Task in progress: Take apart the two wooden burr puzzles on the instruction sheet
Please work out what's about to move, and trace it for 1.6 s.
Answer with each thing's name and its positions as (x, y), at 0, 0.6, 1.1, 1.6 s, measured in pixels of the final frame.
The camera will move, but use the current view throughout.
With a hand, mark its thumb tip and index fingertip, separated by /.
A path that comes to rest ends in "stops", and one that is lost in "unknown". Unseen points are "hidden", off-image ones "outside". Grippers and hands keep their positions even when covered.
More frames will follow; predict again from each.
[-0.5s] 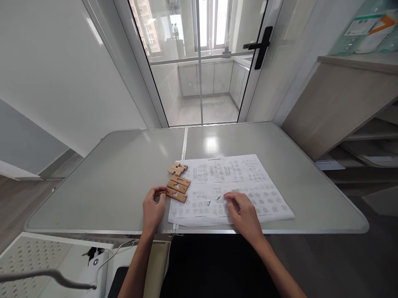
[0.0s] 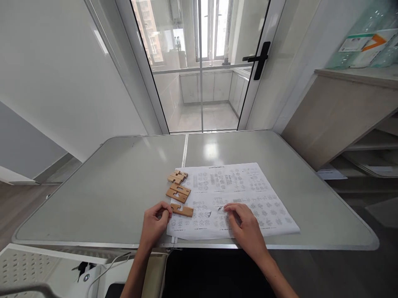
notched wooden puzzle slat: (182, 210) (179, 211) (177, 204) (177, 204)
left hand: (167, 212)/(170, 216) (172, 208)/(177, 211) (168, 207)/(169, 206) (168, 206)/(171, 207)

